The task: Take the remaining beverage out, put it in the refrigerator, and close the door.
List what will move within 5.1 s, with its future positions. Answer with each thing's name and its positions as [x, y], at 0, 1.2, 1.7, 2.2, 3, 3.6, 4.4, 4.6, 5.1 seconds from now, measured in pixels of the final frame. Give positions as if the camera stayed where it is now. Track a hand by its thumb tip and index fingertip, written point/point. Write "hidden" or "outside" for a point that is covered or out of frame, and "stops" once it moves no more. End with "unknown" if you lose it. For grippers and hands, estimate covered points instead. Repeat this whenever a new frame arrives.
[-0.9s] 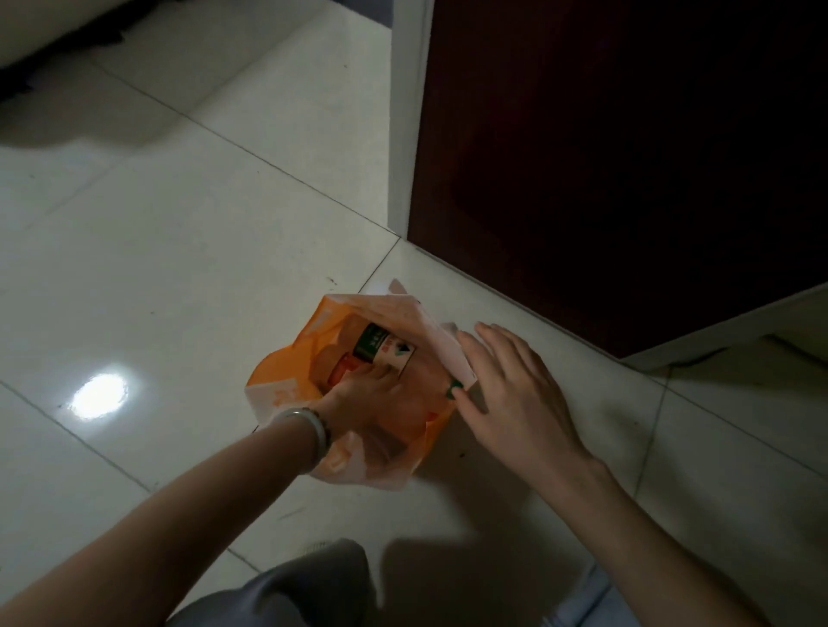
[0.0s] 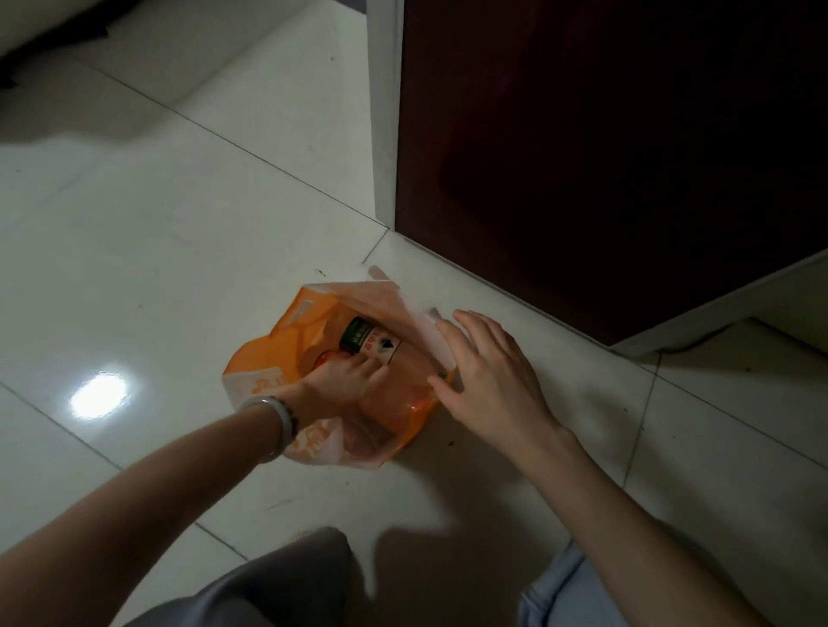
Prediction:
red-capped water bottle: [339, 366] [493, 299] [548, 338] [528, 344] outside hidden hidden hidden hidden
green-capped water bottle: [378, 344] [378, 344] [382, 337] [341, 371] hidden hidden hidden hidden hidden
left hand: [348, 402]/[374, 374] [367, 395]/[382, 335] [425, 381]/[417, 332] [377, 405]/[384, 374] unknown
right hand: [433, 382]/[443, 321] [432, 361]/[498, 273] [497, 397]/[555, 317] [489, 404]/[536, 325] unknown

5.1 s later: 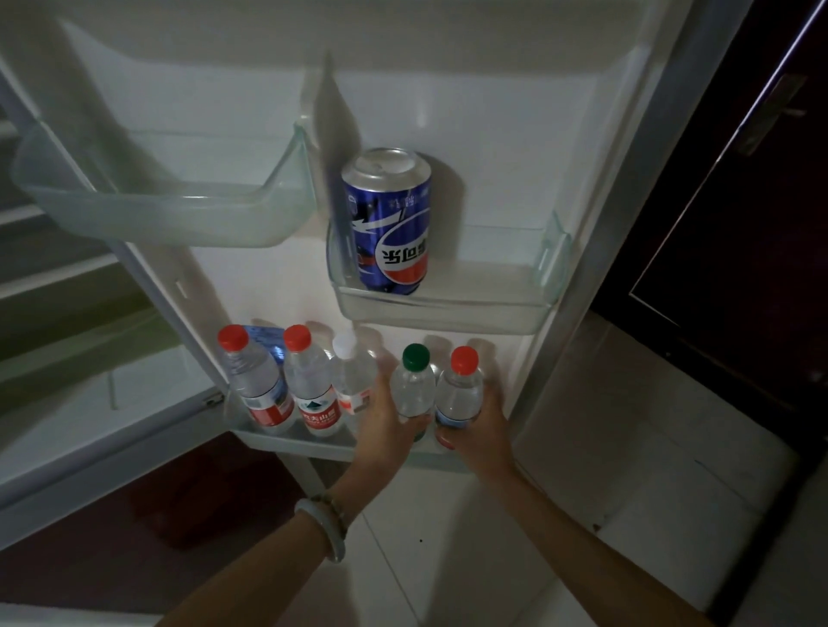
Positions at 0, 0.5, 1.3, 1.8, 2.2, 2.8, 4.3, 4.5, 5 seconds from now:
red-capped water bottle: [458, 396] [462, 392] [440, 391] [440, 391] [440, 391] [440, 391] hidden hidden hidden
green-capped water bottle: [413, 392] [408, 395] [385, 390] [385, 390] [385, 390] [385, 390] hidden hidden hidden
dark red upper refrigerator door: [343, 213] [343, 213] [343, 213] [343, 213] [326, 290] [209, 452] outside outside outside
left hand: [433, 405]/[402, 366] [416, 418]/[385, 381] [461, 500]/[460, 437] [438, 521]/[452, 457] [384, 609]/[400, 535] outside outside outside outside
right hand: [433, 426]/[463, 384] [446, 437]/[474, 387] [554, 442]/[576, 385] [530, 492]/[552, 429] outside/[542, 543] outside outside outside outside

